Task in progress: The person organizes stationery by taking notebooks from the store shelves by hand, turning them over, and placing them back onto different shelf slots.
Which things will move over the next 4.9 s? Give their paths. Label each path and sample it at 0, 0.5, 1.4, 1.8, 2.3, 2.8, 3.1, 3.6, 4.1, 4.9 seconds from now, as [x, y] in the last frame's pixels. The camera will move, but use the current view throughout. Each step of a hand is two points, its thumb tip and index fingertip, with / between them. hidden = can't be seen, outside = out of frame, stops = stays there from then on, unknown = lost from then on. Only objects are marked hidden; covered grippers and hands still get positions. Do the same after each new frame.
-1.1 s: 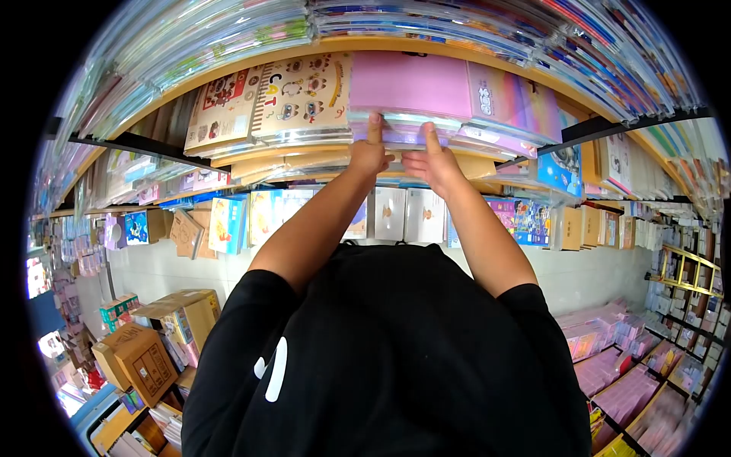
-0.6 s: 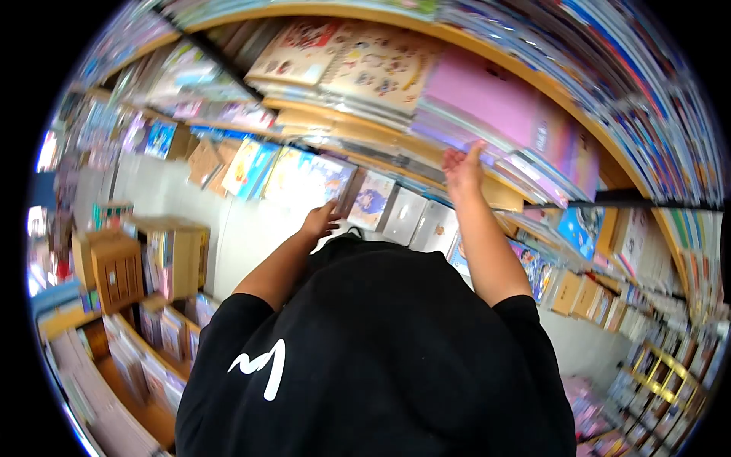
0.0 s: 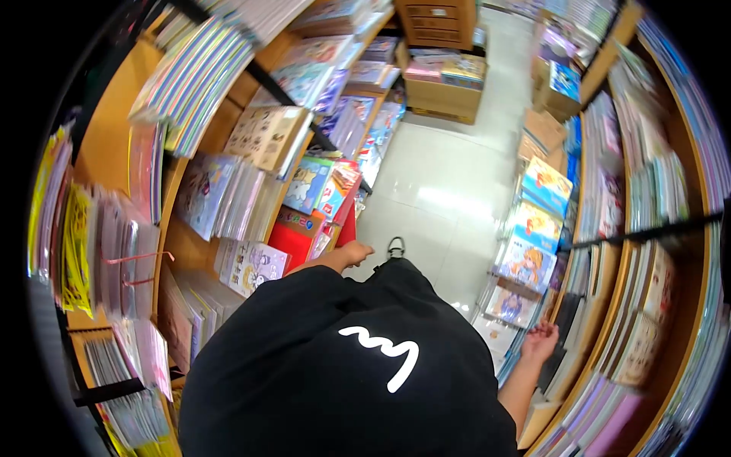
cream CAT spiral notebook stack: [266, 137] [266, 137] [270, 142] [274, 144] [322, 126] [510, 121] [597, 191] [617, 292] [633, 349] [648, 353]
left hand: [374, 249]/[365, 259] [305, 177]/[315, 181] [274, 164]/[286, 166] [283, 170]/[294, 173] [309, 137]/[316, 138] [489, 116]/[487, 120] [586, 173]/[580, 175] [630, 267]/[623, 273] [626, 313]/[618, 311] [587, 253]/[583, 253]
right hand: [557, 326]/[549, 325] [360, 153]/[361, 165] [305, 129]/[315, 135] [288, 125]/[300, 130] [350, 121]/[355, 117] [529, 142]/[533, 141] [599, 215]/[598, 222] [604, 316]/[598, 327] [605, 369]/[594, 370] [632, 363]/[631, 352]

